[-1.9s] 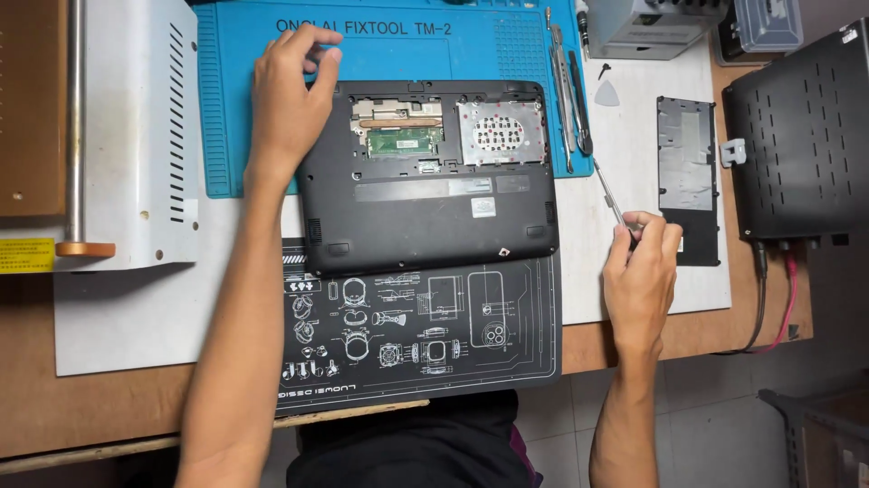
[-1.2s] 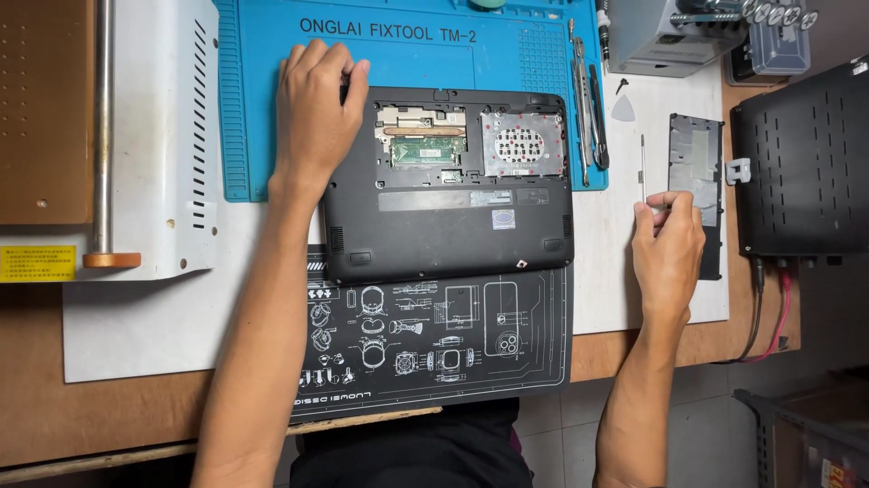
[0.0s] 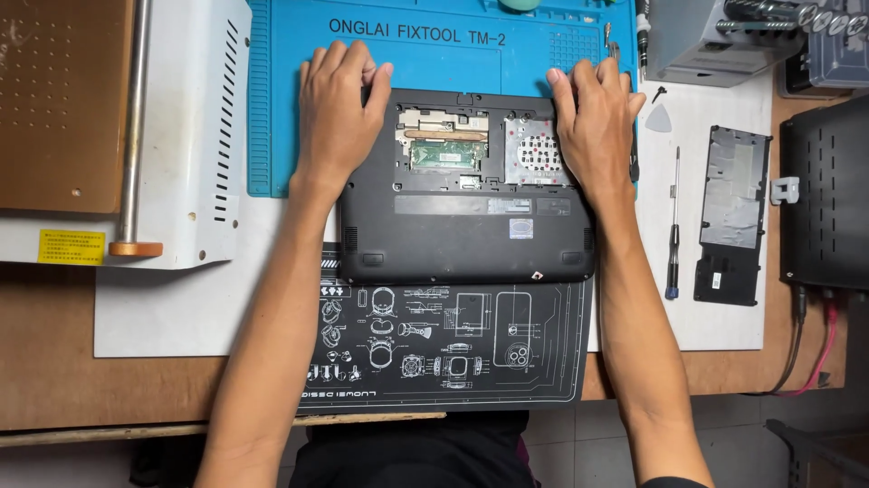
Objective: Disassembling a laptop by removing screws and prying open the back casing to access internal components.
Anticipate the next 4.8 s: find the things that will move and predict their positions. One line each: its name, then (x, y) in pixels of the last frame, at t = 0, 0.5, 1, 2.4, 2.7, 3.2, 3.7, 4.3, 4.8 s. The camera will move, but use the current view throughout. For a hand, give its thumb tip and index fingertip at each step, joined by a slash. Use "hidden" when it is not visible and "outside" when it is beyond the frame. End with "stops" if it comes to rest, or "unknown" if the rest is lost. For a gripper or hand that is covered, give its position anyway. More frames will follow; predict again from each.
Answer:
red and black laptop body: (466, 186) (467, 186) (468, 192) (492, 174) (533, 113) (512, 82) (520, 132) (502, 150) (516, 228)
black laptop bottom casing: (466, 190) (467, 190) (468, 195) (491, 186) (528, 163) (495, 144) (535, 169) (527, 175) (519, 272)
left hand: (385, 67)/(366, 91) (385, 67)/(367, 91) (388, 72)/(369, 85) (402, 52)/(382, 46) (391, 23)/outside (343, 51)/(344, 13) (518, 157)/(502, 112) (512, 187)/(474, 154) (492, 279)/(492, 245)
right hand: (555, 74)/(571, 98) (555, 75)/(568, 99) (580, 141)/(599, 135) (656, 172)/(650, 165) (708, 164)/(689, 163) (684, 147)/(680, 154) (692, 187)/(727, 182) (661, 142)/(661, 118) (645, 146)/(671, 120)

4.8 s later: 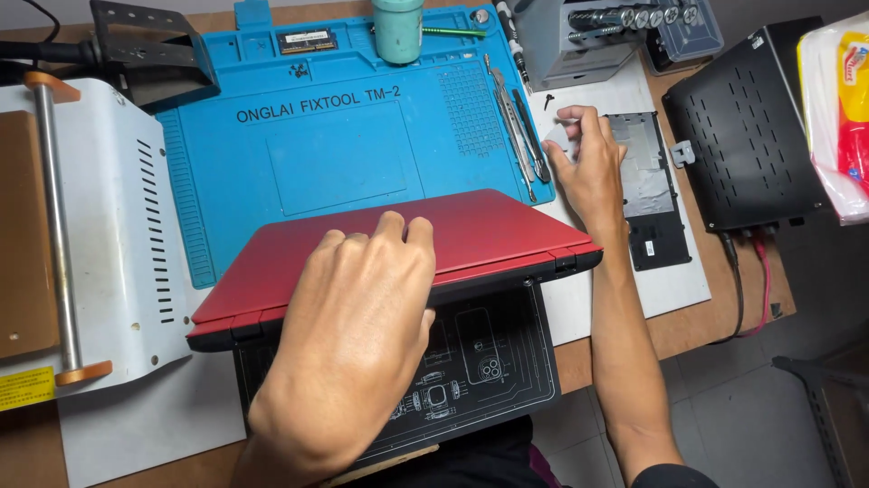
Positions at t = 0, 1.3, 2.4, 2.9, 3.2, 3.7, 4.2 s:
red and black laptop body: (441, 251) (443, 240) (363, 250) (387, 225) (340, 234) (454, 221) (362, 192)
black laptop bottom casing: (455, 290) (451, 268) (380, 269) (392, 242) (346, 253) (468, 229) (364, 216)
gray triangular prying pick: (558, 136) (545, 245) (479, 236) (430, 215) (326, 237) (242, 245) (625, 122)
left hand: (423, 304)/(412, 274) (407, 271)/(416, 268) (297, 277)/(293, 292) (299, 268)/(327, 243) (292, 270)/(307, 259) (265, 267)/(253, 267) (253, 224)/(309, 201)
right hand: (546, 148)/(558, 120) (547, 230)/(546, 231) (485, 222)/(482, 223) (432, 200)/(433, 207) (330, 224)/(330, 232) (250, 236)/(249, 240) (603, 113)/(609, 119)

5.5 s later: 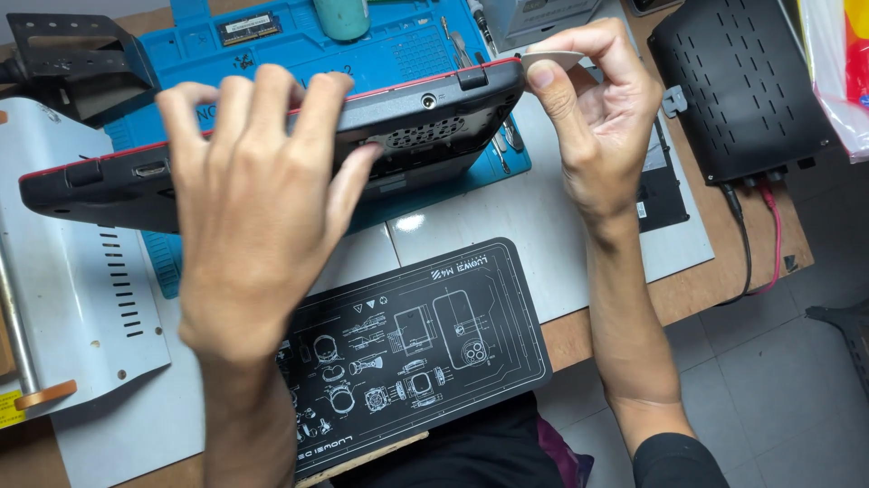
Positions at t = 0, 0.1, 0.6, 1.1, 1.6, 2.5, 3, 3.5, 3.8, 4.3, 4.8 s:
red and black laptop body: (356, 119) (397, 112) (388, 93) (387, 94) (399, 94) (393, 97) (337, 119) (323, 92) (322, 103) (333, 171) (350, 194)
black laptop bottom casing: (380, 165) (405, 160) (394, 153) (391, 155) (390, 157) (382, 158) (336, 151) (321, 115) (325, 126) (331, 179) (346, 201)
gray triangular prying pick: (550, 61) (545, 62) (523, 90) (491, 138) (543, 97) (551, 110) (528, 109) stops
left hand: (377, 155)/(330, 100) (390, 133)/(356, 107) (383, 110)/(352, 88) (385, 106)/(353, 76) (387, 109)/(355, 76) (384, 121)/(353, 67) (271, 127)/(194, 89) unknown
right hand: (535, 61)/(538, 58) (530, 64)/(531, 58) (506, 94)/(509, 86) (484, 141)/(489, 139) (542, 98)/(537, 95) (543, 113)/(536, 111) (465, 152)/(457, 122) (439, 148)/(447, 89) (442, 151)/(449, 89) (455, 161)/(459, 158) (453, 162)/(470, 171)

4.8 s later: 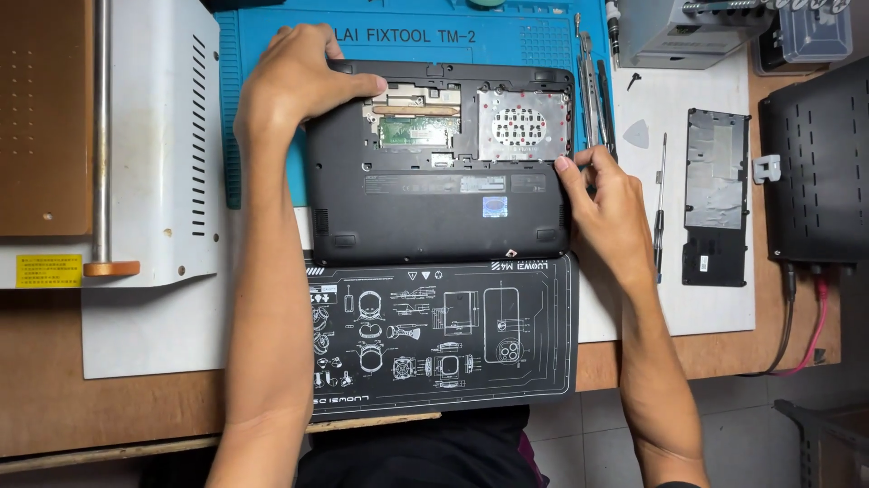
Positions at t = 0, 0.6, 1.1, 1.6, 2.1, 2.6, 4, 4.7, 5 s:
left hand: (382, 88)/(336, 63) (390, 91)/(340, 83) (391, 89)/(345, 85) (418, 88)/(408, 69) (430, 95)/(430, 71) (430, 92)/(430, 68) (534, 266)/(573, 196) (543, 268)/(592, 192) (560, 271)/(598, 183)
right hand: (561, 163)/(569, 176) (562, 156)/(576, 180) (558, 89)/(577, 78) (559, 111)/(573, 98) (560, 113)/(570, 112) (568, 113)/(577, 109) (561, 111)/(577, 108) (574, 102)/(583, 101) (568, 74)/(588, 92)

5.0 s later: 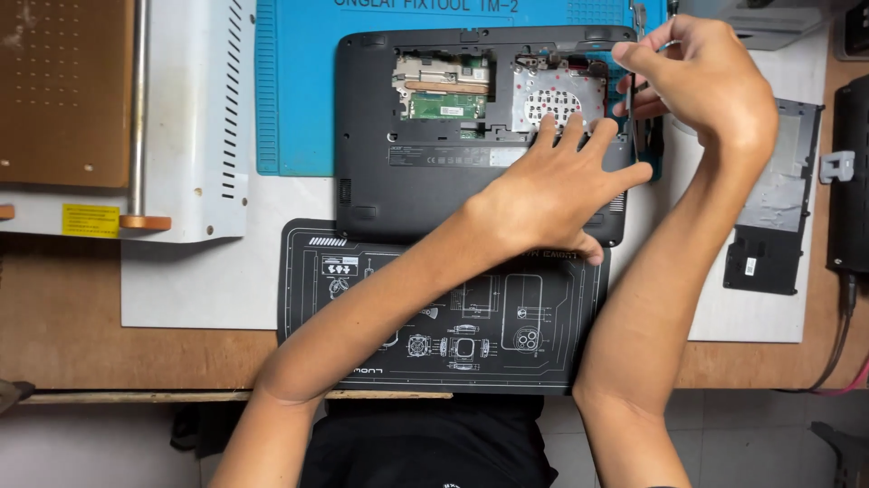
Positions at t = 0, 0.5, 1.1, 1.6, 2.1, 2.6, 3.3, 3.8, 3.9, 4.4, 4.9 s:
black laptop bottom casing: (482, 140) (492, 132) (485, 101) (488, 117) (503, 207) (502, 207) (498, 207) (500, 202) (499, 201) (505, 200) (493, 213)
black access panel with foil lining: (774, 197) (774, 197) (774, 197) (774, 197) (774, 197) (774, 197) (773, 191) (810, 189) (845, 189) (843, 190) (556, 174)
left hand: (589, 260)/(639, 167) (411, 64)/(382, 9) (357, 36)/(317, 25) (388, 36)/(337, 28) (467, 135)/(415, 85) (469, 135)/(420, 88) (467, 133)/(422, 80) (462, 117)/(422, 80) (460, 114)/(425, 79) (455, 117)/(432, 77) (448, 123)/(434, 84)
right hand: (617, 45)/(637, 66) (633, 14)/(663, 18) (639, 13)/(644, 18) (671, 47)/(687, 50) (648, 195)/(661, 163) (654, 204)/(676, 176) (738, 228)/(821, 219) (793, 229)/(815, 206) (821, 236)/(840, 207) (859, 283)/(781, 173) (559, 252)/(565, 151)

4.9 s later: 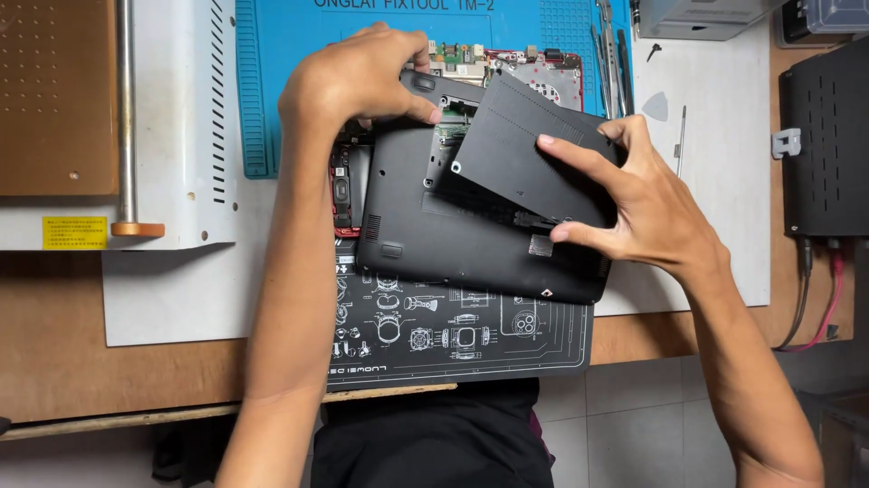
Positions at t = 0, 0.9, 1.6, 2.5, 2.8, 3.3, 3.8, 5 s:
black laptop bottom casing: (482, 203) (488, 201) (494, 197) (501, 195) (506, 193) (553, 154) (579, 135) (541, 203)
black access panel with foil lining: (543, 160) (524, 155) (523, 155) (547, 157) (558, 155) (629, 121) (663, 95) (615, 182)
left hand: (434, 117)/(417, 80) (428, 155)/(413, 76) (434, 164)/(410, 80) (435, 162)/(408, 81) (437, 160)/(412, 79) (507, 84)/outside (525, 84)/(522, 49) (479, 196)/(473, 148)
right hand: (550, 235)/(550, 138) (518, 206)/(513, 132) (547, 199)/(536, 128) (631, 213)/(630, 185) (631, 214)/(633, 187) (700, 199)/(693, 167) (716, 194)/(719, 163) (671, 239)/(675, 207)

